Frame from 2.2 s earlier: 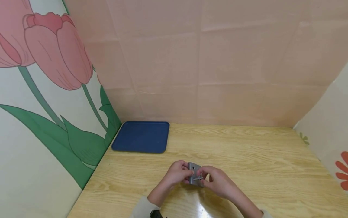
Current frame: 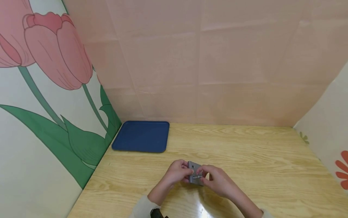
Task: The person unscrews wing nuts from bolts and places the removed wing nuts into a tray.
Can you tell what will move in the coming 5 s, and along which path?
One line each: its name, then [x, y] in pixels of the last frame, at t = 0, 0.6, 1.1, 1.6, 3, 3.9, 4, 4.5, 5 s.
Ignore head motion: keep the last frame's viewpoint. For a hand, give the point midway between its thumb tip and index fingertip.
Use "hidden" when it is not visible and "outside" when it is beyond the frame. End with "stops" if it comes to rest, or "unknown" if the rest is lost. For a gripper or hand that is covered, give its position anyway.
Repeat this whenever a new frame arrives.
right hand: [205, 177] [205, 172] [204, 172] [205, 173] [206, 173] [205, 168] [205, 168] [203, 172] [205, 174]

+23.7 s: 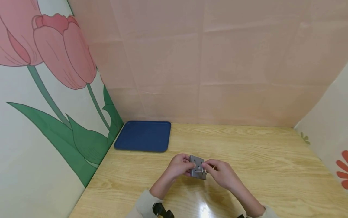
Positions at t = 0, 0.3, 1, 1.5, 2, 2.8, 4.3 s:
right hand: [209, 166] [208, 169] [209, 173] [208, 167] [208, 169] [209, 173] [212, 167]

